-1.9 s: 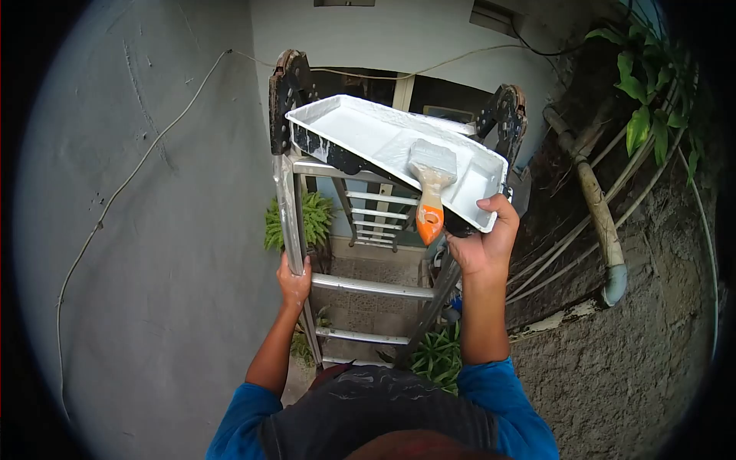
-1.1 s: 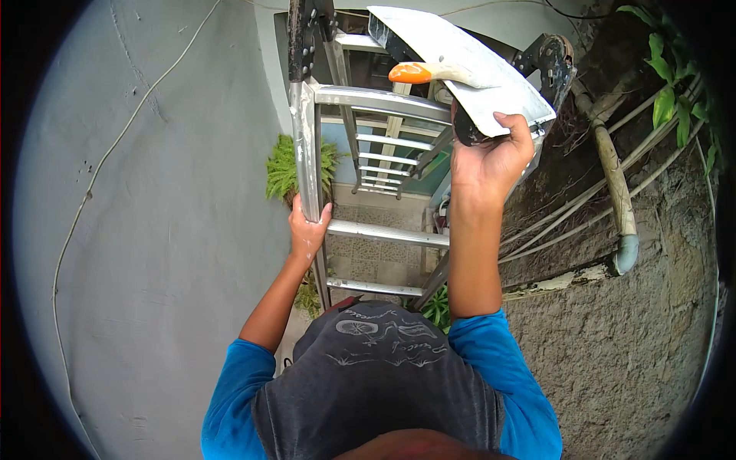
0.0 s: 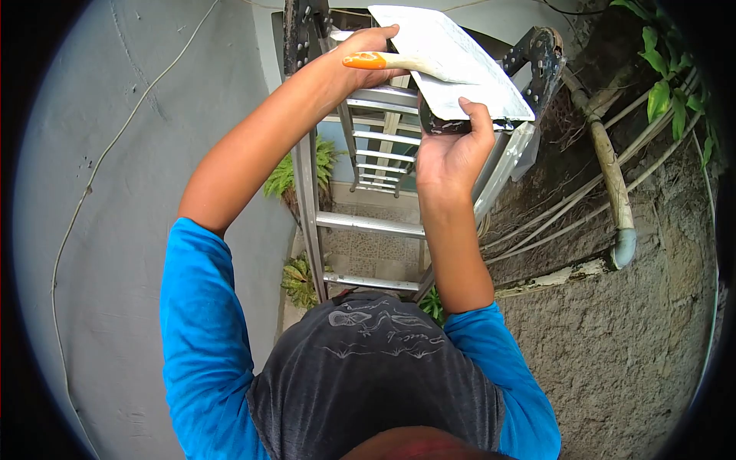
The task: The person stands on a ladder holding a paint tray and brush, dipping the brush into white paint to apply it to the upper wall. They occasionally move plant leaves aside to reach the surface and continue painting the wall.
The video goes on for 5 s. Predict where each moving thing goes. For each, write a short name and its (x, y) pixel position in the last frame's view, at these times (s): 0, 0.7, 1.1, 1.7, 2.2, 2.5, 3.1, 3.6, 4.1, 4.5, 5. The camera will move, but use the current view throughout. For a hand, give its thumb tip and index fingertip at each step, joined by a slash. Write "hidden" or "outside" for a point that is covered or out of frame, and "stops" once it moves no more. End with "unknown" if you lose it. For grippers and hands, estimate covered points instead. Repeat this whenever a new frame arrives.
white-coated black paint tray: (454, 67) (446, 69) (442, 72) (430, 67) (424, 73) (424, 71) (430, 57) (432, 48) (432, 69) (426, 63) (412, 49)
orange-handled paintbrush: (412, 64) (392, 59) (388, 62) (382, 62) (377, 67) (378, 64) (376, 42) (372, 39) (372, 52) (375, 40) (346, 12)
left hand: (397, 24)/(406, 38) (395, 25)/(399, 36) (395, 27)/(401, 38) (391, 31)/(395, 42) (388, 27)/(397, 38) (388, 24)/(396, 38) (389, 17)/(402, 29) (394, 13)/(404, 24) (408, 13)/(420, 36) (396, 7)/(413, 27) (295, 112)/(260, 95)
right hand: (465, 100)/(470, 80) (514, 130)/(490, 116) (533, 76)/(522, 64) (474, 50)/(469, 51) (470, 56)/(463, 55) (470, 60)/(458, 57) (472, 44)/(459, 49) (485, 27)/(458, 25) (499, 24)/(464, 24) (485, 30)/(462, 28) (477, 16)/(453, 11)

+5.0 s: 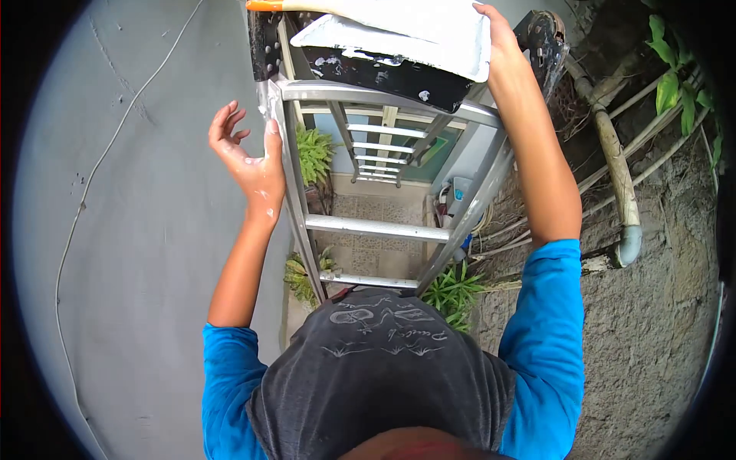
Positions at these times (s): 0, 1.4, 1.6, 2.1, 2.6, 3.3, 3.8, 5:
white-coated black paint tray: (397, 40) (459, 91) (475, 77) (455, 85) (443, 91) (436, 95) (430, 73) (431, 75)
orange-handled paintbrush: (322, 6) hidden hidden hidden (448, 53) (398, 75) (371, 86) (366, 85)
left hand: (267, 121)/(229, 107) (292, 128)/(285, 144) (292, 129)/(287, 145) (292, 130)/(287, 146) (297, 132)/(288, 147) (304, 138)/(291, 138) (305, 142)/(292, 140) (305, 158)/(290, 145)
right hand: (467, 1)/outside (441, 30)/(423, 37) (486, 33)/(471, 36) (485, 35)/(462, 34) (483, 35)/(460, 33) (484, 36)/(468, 46) (492, 33)/(467, 43) (492, 36)/(468, 48)

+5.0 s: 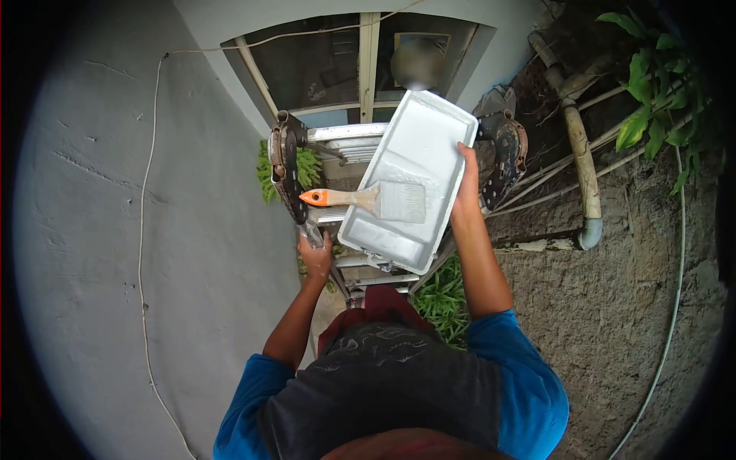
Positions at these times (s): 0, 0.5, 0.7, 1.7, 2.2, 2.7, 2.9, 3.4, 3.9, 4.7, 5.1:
white-coated black paint tray: (412, 182) (408, 180) (410, 170) (407, 116) (426, 78) (436, 79) (435, 78) (436, 87) (444, 103) (415, 148) (401, 167)
orange-handled paintbrush: (366, 199) (365, 202) (369, 194) (354, 140) (373, 98) (385, 90) (385, 85) (387, 102) (395, 121) (369, 184) (361, 205)
left hand: (325, 233)/(311, 223) (324, 231)/(311, 223) (324, 231)/(311, 224) (321, 233)/(309, 235) (320, 232)/(306, 234) (319, 232)/(306, 234) (320, 234)/(306, 237) (323, 240)/(307, 224) (237, 185)/(238, 162) (345, 99)/(381, 105) (360, 118)/(387, 122)
right hand: (460, 144)/(440, 137) (453, 134)/(431, 132) (453, 126)/(430, 127) (461, 57)/(423, 58) (486, 24)/(443, 24) (497, 31)/(452, 28) (490, 35)/(450, 30) (481, 41)/(444, 44) (487, 54)/(451, 57) (452, 82)/(424, 87) (437, 102)/(409, 106)

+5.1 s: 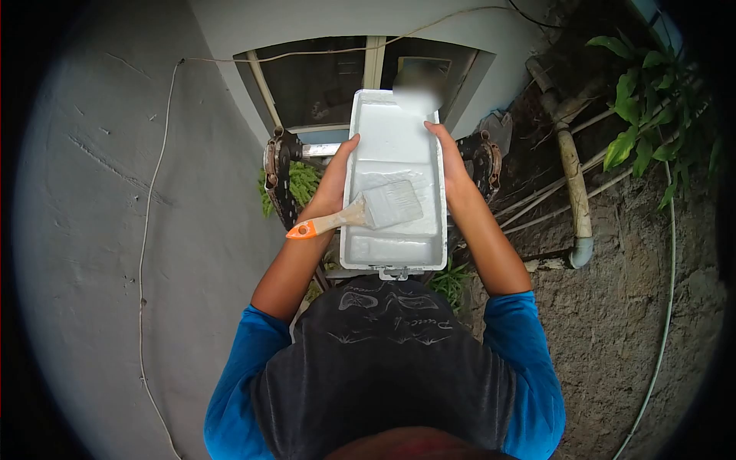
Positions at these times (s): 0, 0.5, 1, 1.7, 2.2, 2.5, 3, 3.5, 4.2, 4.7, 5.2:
white-coated black paint tray: (394, 181) (392, 183) (384, 184) (382, 180) (379, 180) (372, 192) (378, 190) stops
orange-handled paintbrush: (357, 214) (358, 220) (355, 219) (361, 215) (357, 218) (373, 176) (397, 125) (386, 130) (389, 131) (412, 124) (416, 144)
left hand: (359, 134)/(384, 140) (353, 147)/(371, 151) (346, 151)/(365, 154) (347, 155)/(364, 160) (347, 159)/(364, 165) (344, 157)/(365, 163) (343, 156)/(368, 161) stops
right hand: (428, 123)/(404, 126) (424, 122)/(407, 130) (419, 153)/(426, 121) (336, 258)/(323, 242) (336, 239)/(330, 225) (367, 195)/(367, 174) (405, 105)/(404, 95) (384, 116)/(386, 105) (390, 113)/(395, 107) (434, 102)/(435, 92) (431, 130)/(435, 125)

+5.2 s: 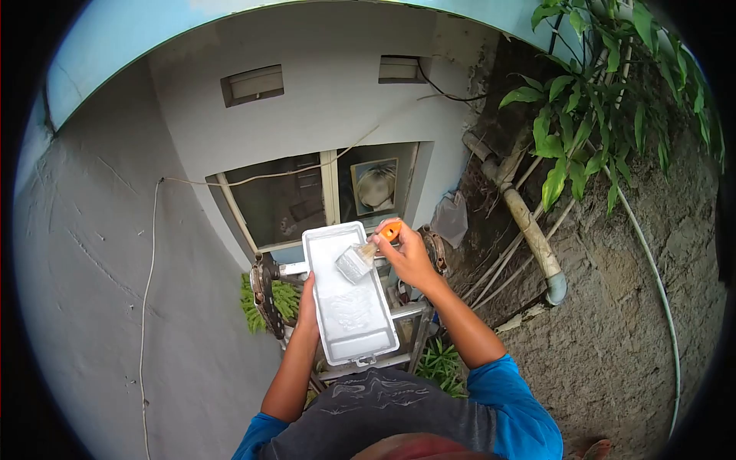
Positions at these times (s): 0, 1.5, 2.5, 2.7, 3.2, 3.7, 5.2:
orange-handled paintbrush: (367, 252) (499, 21) (495, 11) (512, 13) (449, 1) outside (543, 37)
right hand: (376, 238)/(378, 233) (513, 24)/(510, 20) (509, 4)/(511, 6) (516, 8)/(520, 9) outside outside (557, 38)/(560, 41)

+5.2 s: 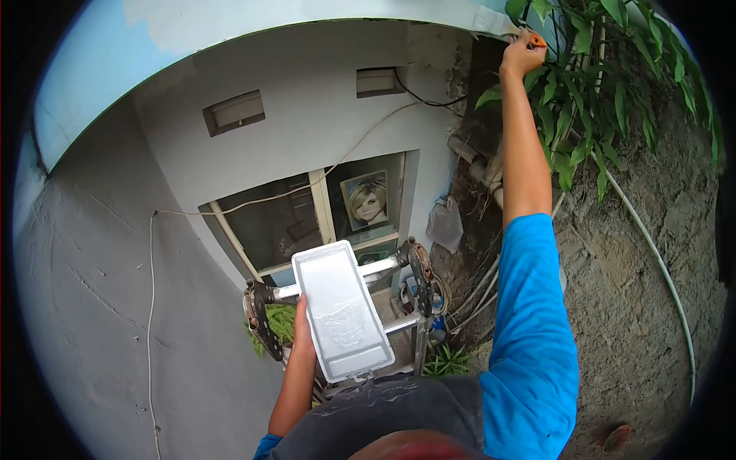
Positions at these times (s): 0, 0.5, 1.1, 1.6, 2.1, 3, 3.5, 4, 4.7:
orange-handled paintbrush: (509, 30) (415, 4) (528, 35) outside (463, 7) (365, 250) (370, 266) (366, 266) (366, 284)
right hand: (523, 29)/(528, 32) (426, 6)/(431, 4) (534, 33)/(537, 35) outside (489, 7)/(493, 7) (390, 241)/(391, 232) (397, 255)/(398, 247) (392, 256)/(394, 247) (387, 277)/(386, 269)

